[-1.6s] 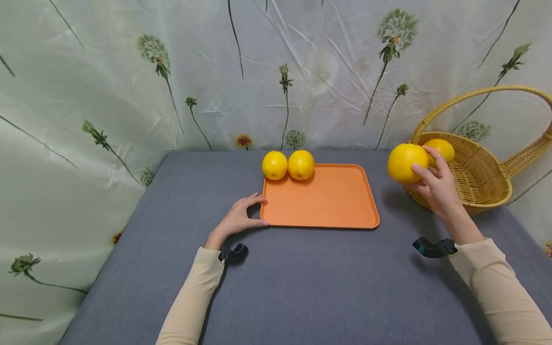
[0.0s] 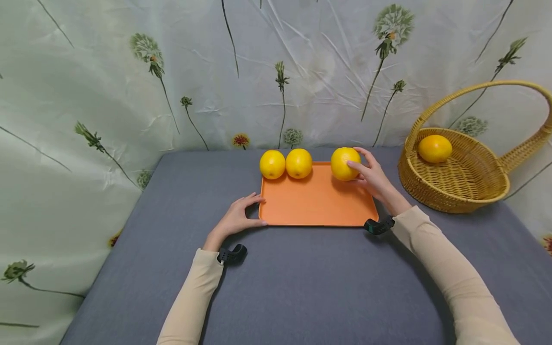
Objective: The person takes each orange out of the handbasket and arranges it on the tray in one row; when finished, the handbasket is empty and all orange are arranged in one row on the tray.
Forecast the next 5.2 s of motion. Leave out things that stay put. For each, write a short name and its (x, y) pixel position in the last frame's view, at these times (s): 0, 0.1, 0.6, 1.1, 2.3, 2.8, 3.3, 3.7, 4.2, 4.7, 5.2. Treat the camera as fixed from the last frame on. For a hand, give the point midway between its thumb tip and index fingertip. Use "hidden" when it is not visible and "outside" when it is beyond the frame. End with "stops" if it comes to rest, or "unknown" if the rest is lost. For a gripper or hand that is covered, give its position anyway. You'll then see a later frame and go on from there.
orange: (346, 164) (343, 164) (333, 164) (330, 164) stops
right hand: (349, 154) (346, 154) (336, 154) (330, 153) (330, 152) (347, 150) (373, 146) (404, 139) (431, 131) (451, 120) (454, 121)

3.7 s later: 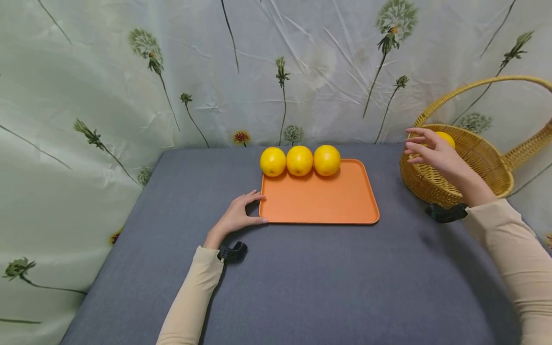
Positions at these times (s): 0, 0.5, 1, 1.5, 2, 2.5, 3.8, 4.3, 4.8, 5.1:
orange: (440, 144) (440, 144) (440, 144) (440, 144) (440, 144) (437, 146) (432, 147) (432, 152) (440, 154) (442, 150)
right hand: (406, 137) (434, 129) (454, 117) (457, 118) (454, 126) (453, 126) (433, 145) (431, 146) (438, 145) (440, 139)

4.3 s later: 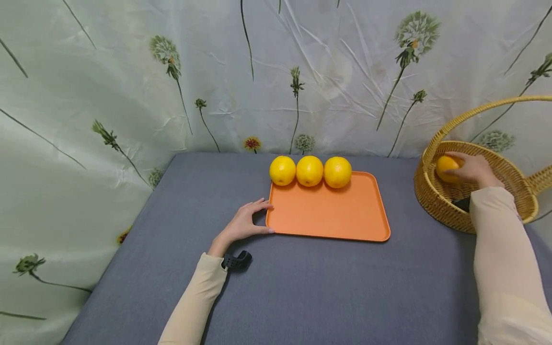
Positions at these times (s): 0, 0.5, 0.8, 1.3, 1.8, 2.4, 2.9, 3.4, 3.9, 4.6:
orange: (450, 169) (458, 171) (461, 168) (468, 164) (466, 161) (458, 160) (442, 162) (401, 173) (376, 177) hidden
right hand: (449, 162) (456, 161) (458, 155) (464, 150) (467, 150) (466, 151) (449, 157) (404, 166) (378, 168) unknown

